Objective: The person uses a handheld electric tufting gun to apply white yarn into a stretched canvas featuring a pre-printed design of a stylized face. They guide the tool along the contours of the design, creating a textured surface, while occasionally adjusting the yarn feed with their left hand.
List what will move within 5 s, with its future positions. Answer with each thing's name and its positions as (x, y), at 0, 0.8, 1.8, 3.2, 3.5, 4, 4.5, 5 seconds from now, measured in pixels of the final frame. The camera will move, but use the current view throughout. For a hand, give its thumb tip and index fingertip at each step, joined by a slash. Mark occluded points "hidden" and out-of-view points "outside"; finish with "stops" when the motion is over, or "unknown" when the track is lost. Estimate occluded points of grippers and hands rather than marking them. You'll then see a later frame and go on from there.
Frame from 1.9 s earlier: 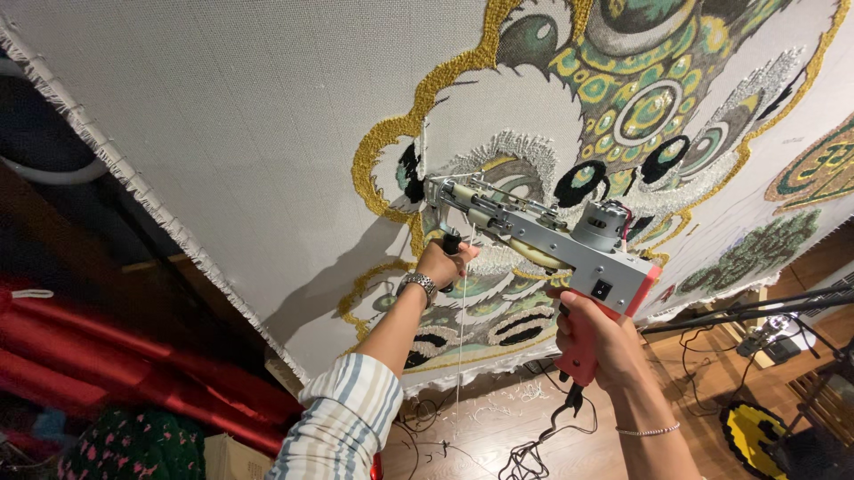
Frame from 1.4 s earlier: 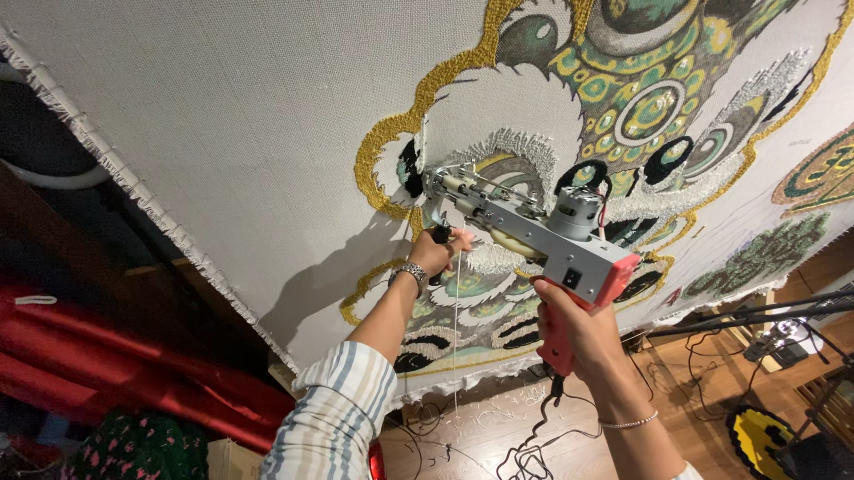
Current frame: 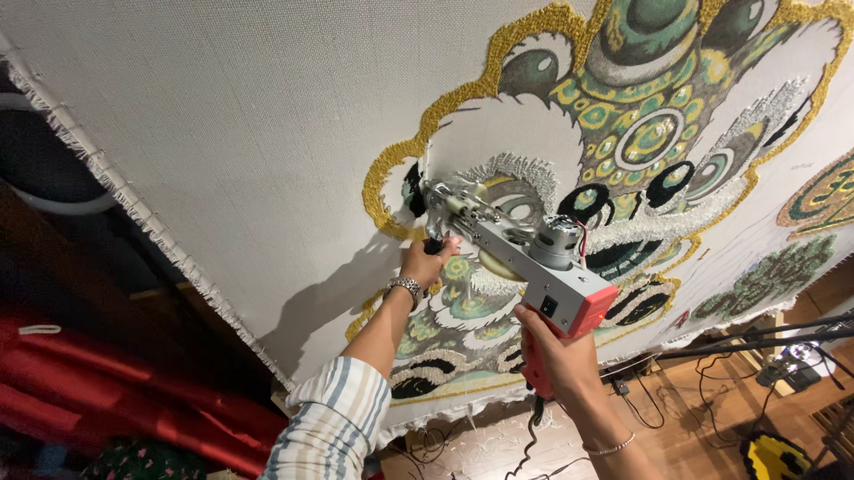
grey and red tufting gun: (527, 260) (531, 258) (535, 251) (543, 234) (541, 233) (543, 229) stops
white yarn strand: (467, 313) (471, 320) (486, 321) (517, 323) (517, 317) (506, 249) (513, 247) (521, 261)
left hand: (456, 241)/(457, 247) (457, 234)/(458, 242) (456, 220)/(460, 226) (455, 207)/(456, 221) (452, 207)/(454, 222) (452, 203)/(455, 218) (456, 201)/(456, 220) (456, 197)/(458, 213)
right hand: (520, 311)/(525, 319) (521, 307)/(524, 314) (524, 298)/(528, 305) (531, 292)/(535, 297) (531, 288)/(533, 293) (533, 283)/(534, 290) (536, 281)/(535, 287) (540, 279)/(540, 283)

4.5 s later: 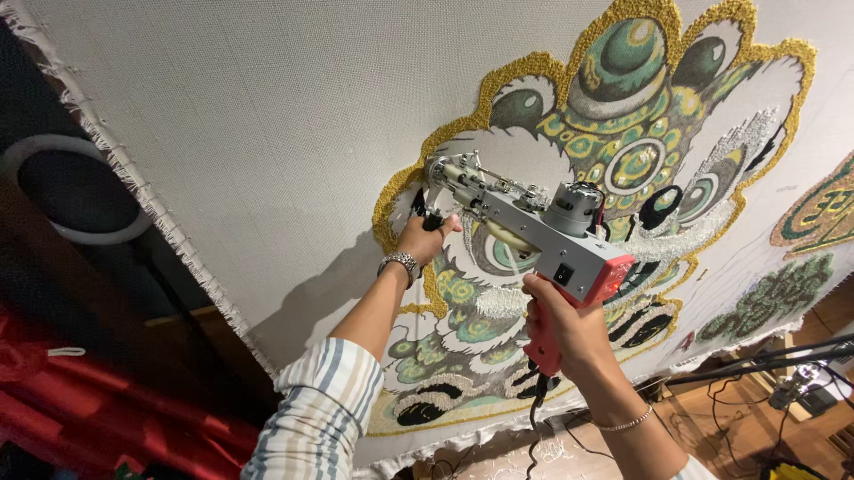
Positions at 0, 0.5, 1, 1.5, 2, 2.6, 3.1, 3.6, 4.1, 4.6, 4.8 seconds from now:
grey and red tufting gun: (539, 236) (541, 236) (556, 238) (633, 245) (644, 268) (673, 255) (633, 238) (629, 253) (563, 283) (593, 281) (616, 290)
white yarn strand: (512, 260) (520, 272) (520, 312) (538, 340) (544, 371) (570, 373) (633, 389) outside (797, 209) (520, 378) (505, 380)
left hand: (458, 218)/(458, 236) (458, 214)/(460, 229) (475, 224)/(472, 221) (526, 239)/(531, 239) (530, 272)/(532, 271) (561, 291)/(570, 290) (532, 267)/(537, 268) (545, 282)/(550, 283) (496, 304)/(495, 308) (496, 299)/(499, 301) (510, 302)/(515, 307)
right hand: (531, 280)/(531, 287) (535, 278)/(536, 283) (550, 286)/(548, 293) (651, 296)/(623, 292) (682, 321)/(642, 327) (580, 395)/(572, 360) (742, 479)/outside outside (806, 192)/(785, 195) (695, 346)/(640, 338) (686, 322)/(637, 335)

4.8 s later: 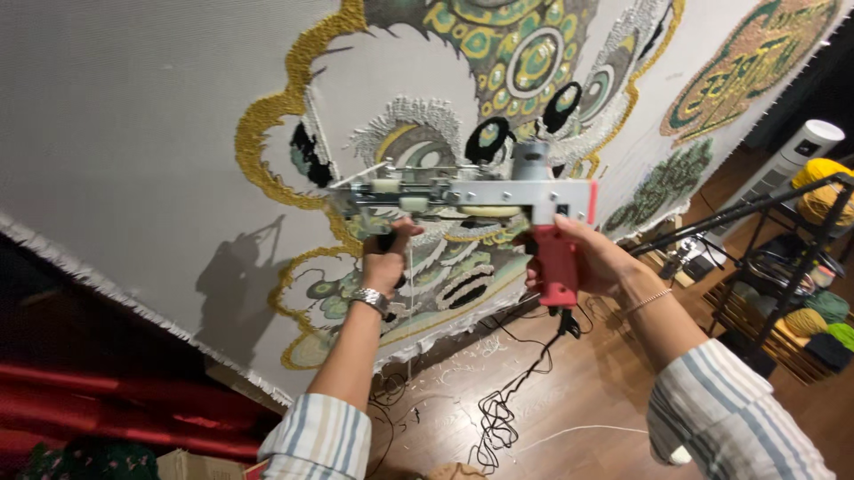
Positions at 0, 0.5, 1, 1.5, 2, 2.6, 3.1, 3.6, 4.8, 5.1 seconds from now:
grey and red tufting gun: (504, 197) (521, 225) (502, 237) (489, 241) (486, 240) (484, 249) (479, 249) (478, 249) (477, 246) (472, 245)
white yarn strand: (411, 300) (414, 311) (403, 316) (397, 319) stops
left hand: (408, 224)/(416, 228) (420, 235)/(423, 230) (411, 242)/(413, 251) (407, 250)/(406, 254) (407, 249)/(403, 255) (405, 251)/(408, 249) (404, 253)/(407, 253) (406, 253)/(407, 254) (403, 251)/(403, 252) (402, 249)/(401, 251)
right hand: (560, 220)/(523, 239) (544, 261)/(525, 273) (507, 275)/(501, 283) (488, 276)/(487, 285) (484, 274)/(481, 285) (480, 282)/(478, 293) (475, 280)/(473, 291) (475, 280)/(476, 289) (475, 277)/(474, 287) (467, 274)/(470, 281)

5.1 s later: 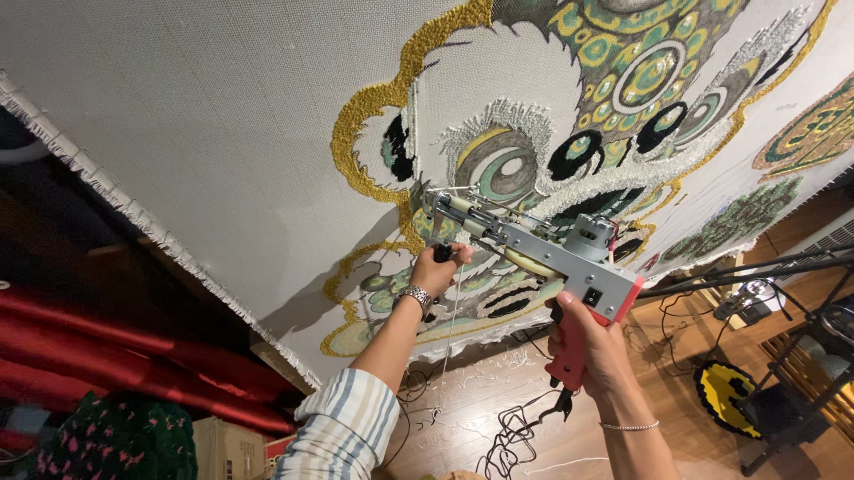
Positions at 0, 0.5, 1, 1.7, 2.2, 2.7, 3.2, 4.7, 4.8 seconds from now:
grey and red tufting gun: (558, 260) (531, 251) (513, 254) (529, 253) (535, 251) (532, 249) (502, 260) (486, 262) (486, 261)
white yarn strand: (454, 320) (447, 313) (440, 309) (433, 305) (450, 307) (446, 308) (442, 303) stops
left hand: (470, 251)/(467, 252) (461, 238)/(457, 240) (457, 232)/(450, 238) (457, 233)/(449, 227) (471, 235)/(463, 233) (468, 234)/(462, 242) (418, 237)/(407, 247) stops
right hand: (565, 297)/(560, 303) (527, 287)/(537, 297) (504, 297)/(511, 300) (523, 292)/(528, 301) (532, 291)/(528, 296) (529, 291)/(530, 298) (500, 302)/(509, 307) (485, 307)/(495, 298) (484, 306)/(494, 298)

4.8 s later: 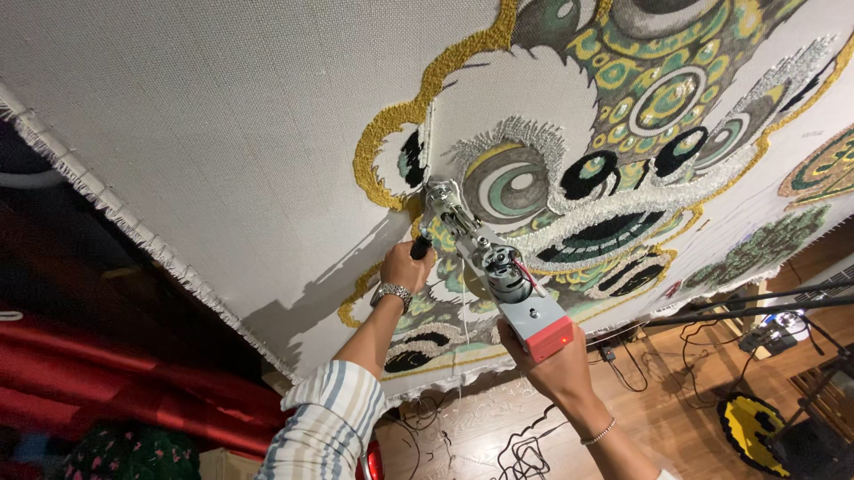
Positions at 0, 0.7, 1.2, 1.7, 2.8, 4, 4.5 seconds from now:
grey and red tufting gun: (502, 280) (507, 280) (516, 275) (516, 273) (515, 256) (623, 258) (621, 266)
white yarn strand: (463, 317) (462, 318) (440, 316) (445, 312) (459, 303) (503, 323) (500, 336)
left hand: (432, 249)/(425, 260) (430, 247)/(423, 263) (429, 246)/(421, 256) (430, 245)/(422, 254) (428, 233)/(418, 238) (516, 254)/(514, 262) (509, 253)/(512, 252)
right hand: (501, 325)/(510, 318) (502, 324)/(508, 313) (507, 323)/(515, 328) (508, 325)/(519, 320) (510, 308)/(521, 298) (644, 315)/(618, 308) (648, 326)/(613, 319)

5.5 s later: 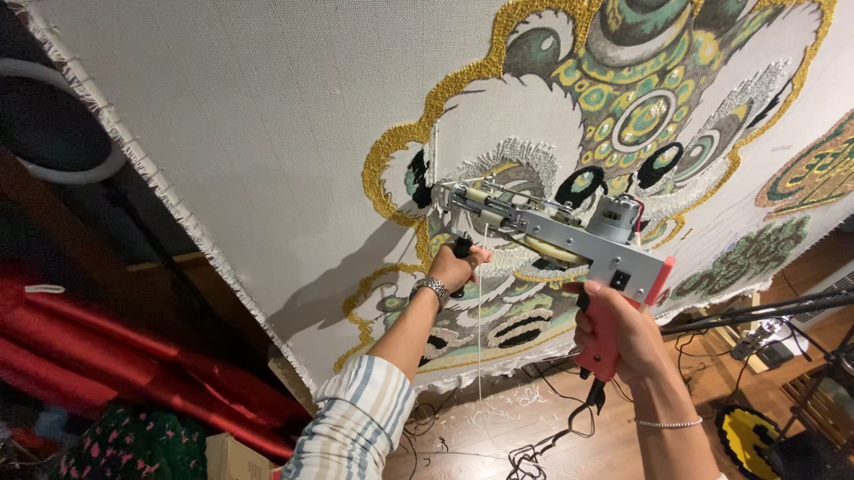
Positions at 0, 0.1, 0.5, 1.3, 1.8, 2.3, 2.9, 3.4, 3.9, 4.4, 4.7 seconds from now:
grey and red tufting gun: (576, 244) (574, 242) (596, 250) (601, 248) (593, 246) (588, 241) (583, 242) (560, 242) (530, 239) (525, 235) (525, 228)
white yarn strand: (480, 320) (476, 320) (485, 322) (480, 327) (485, 324) (479, 322) (478, 318) (479, 316) (477, 309) (497, 297) (501, 299)
left hand: (487, 253)/(487, 259) (484, 250)/(484, 257) (497, 256)/(496, 258) (490, 265)/(492, 268) (491, 262)/(484, 269) (490, 257)/(482, 264) (488, 249)/(478, 258) (476, 243)/(476, 243) (438, 231)/(424, 246) (431, 221)/(421, 226) (432, 218)/(421, 225)
right hand: (592, 285)/(569, 290) (589, 283)/(569, 290) (618, 291)/(584, 297) (627, 288)/(588, 296) (619, 284)/(582, 293) (613, 282)/(577, 292) (603, 279)/(567, 290) (566, 279)/(549, 287) (526, 278)/(534, 294) (523, 276)/(529, 291) (524, 271)/(532, 288)

